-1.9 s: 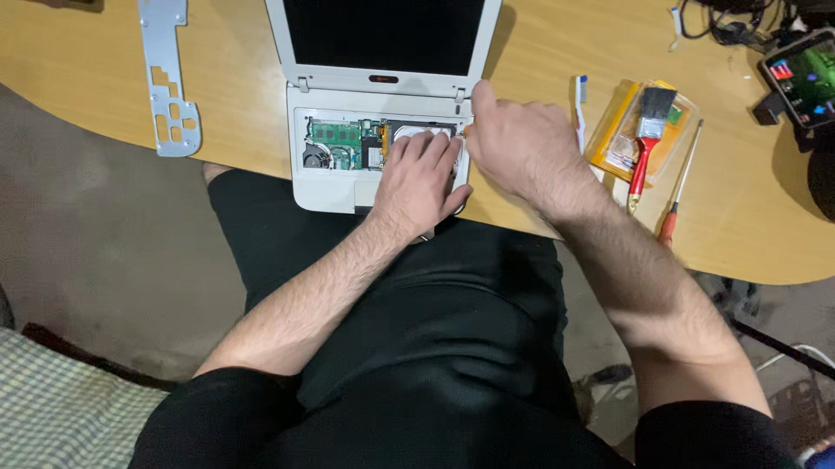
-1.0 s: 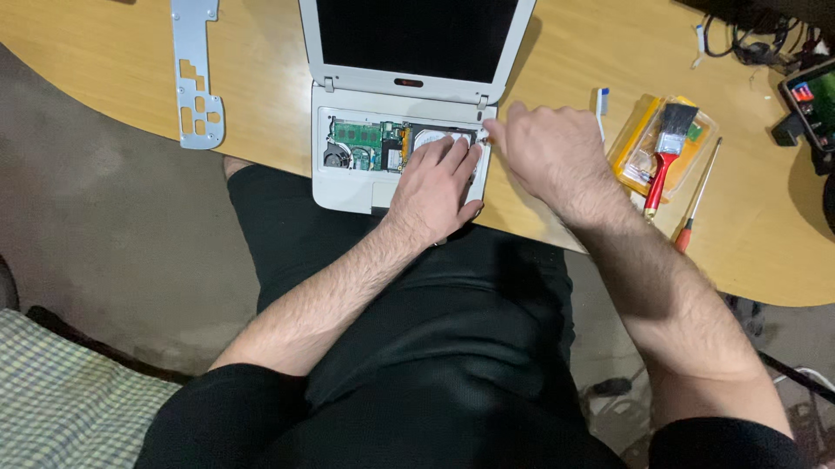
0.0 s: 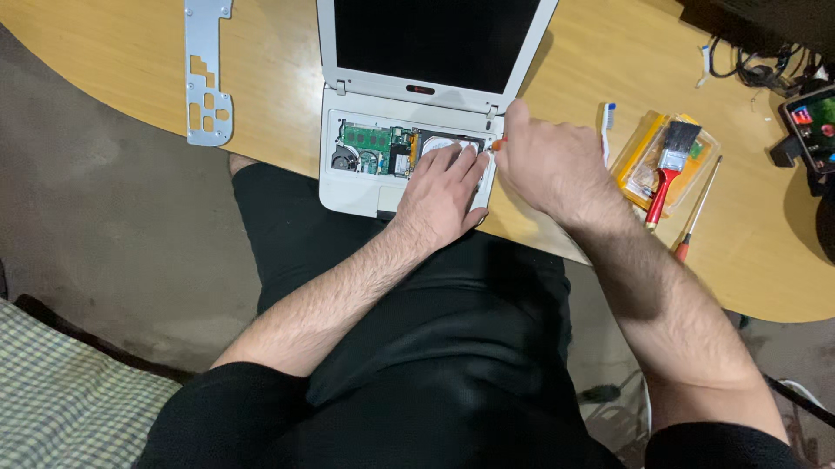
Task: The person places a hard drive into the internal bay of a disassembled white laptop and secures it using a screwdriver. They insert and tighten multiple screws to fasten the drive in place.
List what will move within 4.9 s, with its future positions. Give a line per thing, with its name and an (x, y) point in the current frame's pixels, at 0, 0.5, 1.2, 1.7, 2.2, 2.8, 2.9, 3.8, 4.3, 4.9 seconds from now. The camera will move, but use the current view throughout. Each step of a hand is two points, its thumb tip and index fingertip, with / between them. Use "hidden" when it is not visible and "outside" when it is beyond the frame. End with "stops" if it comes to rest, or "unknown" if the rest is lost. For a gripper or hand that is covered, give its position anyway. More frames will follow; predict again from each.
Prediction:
small orange-handled screwdriver: (498, 145) (496, 146) (537, 201) (566, 240) (586, 220) (622, 202) (588, 189) (579, 184) (563, 192) (589, 185)
right hand: (504, 143)/(524, 143) (504, 137)/(528, 148) (494, 149)/(514, 140) (568, 230)/(555, 238) (570, 213)/(586, 211) (598, 189)/(612, 189) (557, 195)/(580, 170) (545, 190)/(569, 167) (559, 202)/(553, 179) (565, 196)/(566, 173)

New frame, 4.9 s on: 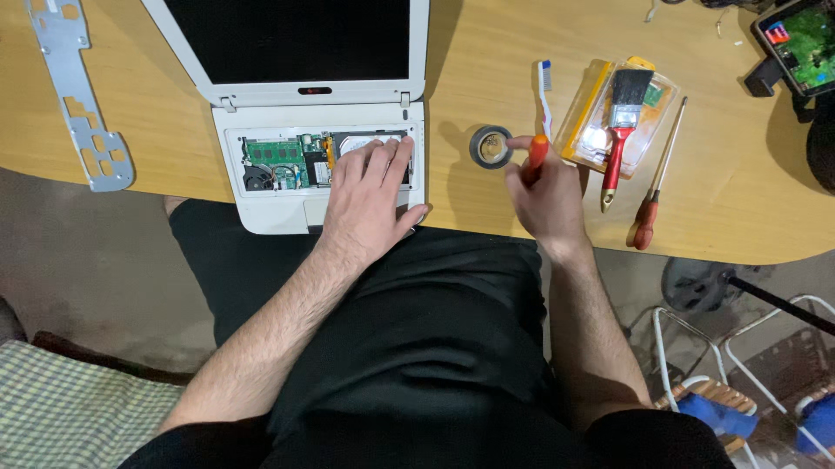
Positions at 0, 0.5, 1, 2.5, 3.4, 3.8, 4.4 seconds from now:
small orange-handled screwdriver: (535, 158) (517, 148) (539, 142) (488, 161) (489, 181) (485, 185) (481, 188)
left hand: (422, 205)/(408, 140) (423, 207)/(408, 140) (423, 205)/(408, 140) (433, 207)/(421, 179) (420, 205)/(425, 200) (418, 205)/(422, 200) (403, 198)/(398, 185)
right hand: (511, 173)/(508, 148) (484, 169)/(509, 134) (514, 139)/(527, 126) (484, 155)/(492, 150) (466, 182)/(490, 167) (454, 187)/(485, 172) (446, 187)/(479, 172)

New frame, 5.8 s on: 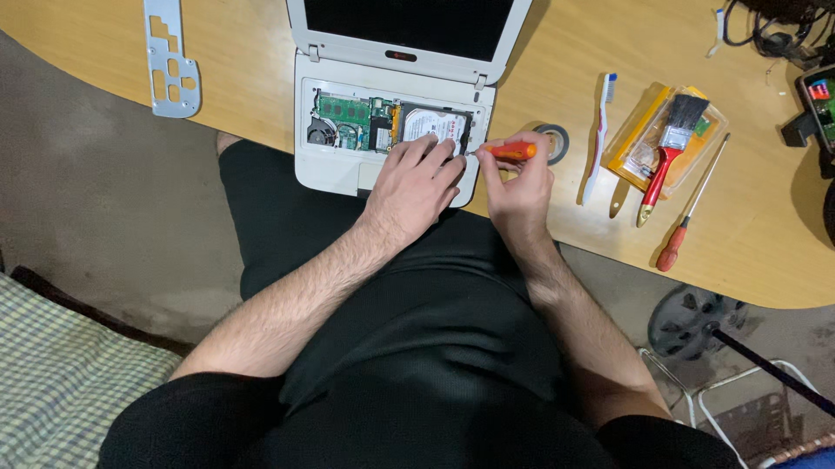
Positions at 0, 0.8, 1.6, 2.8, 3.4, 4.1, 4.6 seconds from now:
right hand: (482, 151)/(507, 139) (493, 151)/(521, 143) (484, 158)/(512, 149) (482, 157)/(505, 149) (481, 159)/(490, 147) (467, 145)/(486, 144) (479, 150)/(482, 143)

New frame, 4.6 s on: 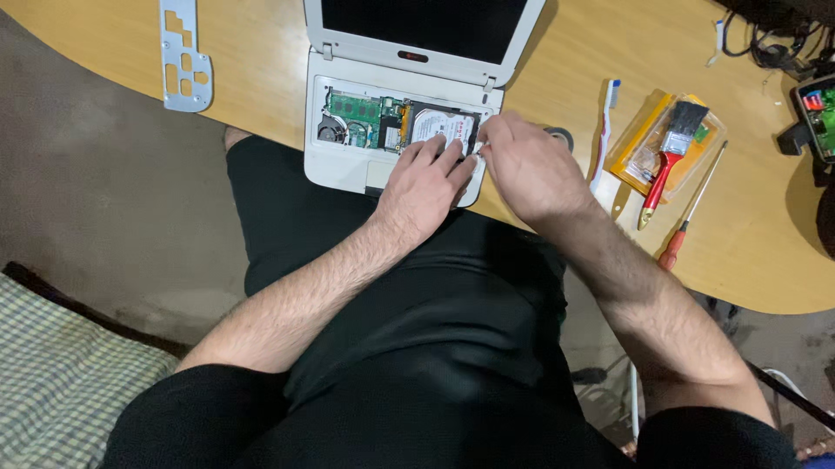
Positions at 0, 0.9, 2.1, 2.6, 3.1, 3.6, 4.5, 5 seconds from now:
right hand: (487, 150)/(490, 142) (486, 150)/(509, 151) (481, 150)/(510, 144) (484, 147)/(517, 152) (484, 145)/(508, 154) stops

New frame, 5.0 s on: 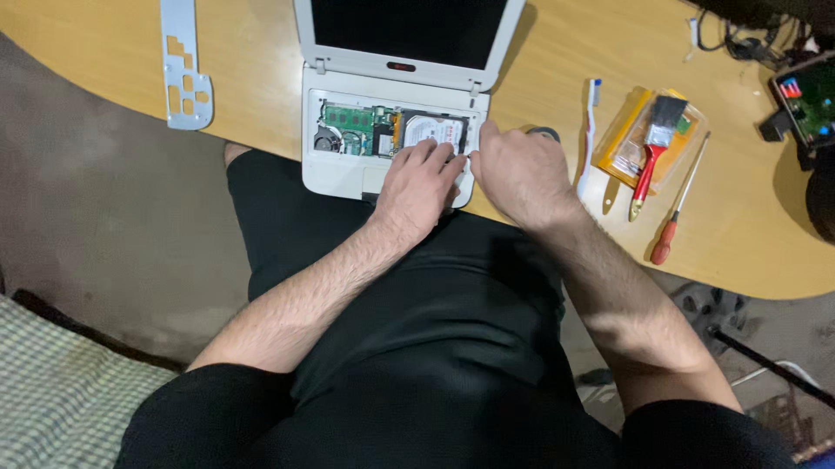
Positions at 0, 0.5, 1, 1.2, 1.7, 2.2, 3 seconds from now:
small orange-handled screwdriver: hidden hidden (532, 258) (539, 282) (537, 258) (525, 241) (519, 241)
right hand: (479, 154)/(493, 150) (480, 145)/(487, 141) (527, 252)/(537, 252) (535, 276)/(543, 274) (539, 252)/(537, 249) (524, 234)/(522, 233) (518, 234)/(516, 233)

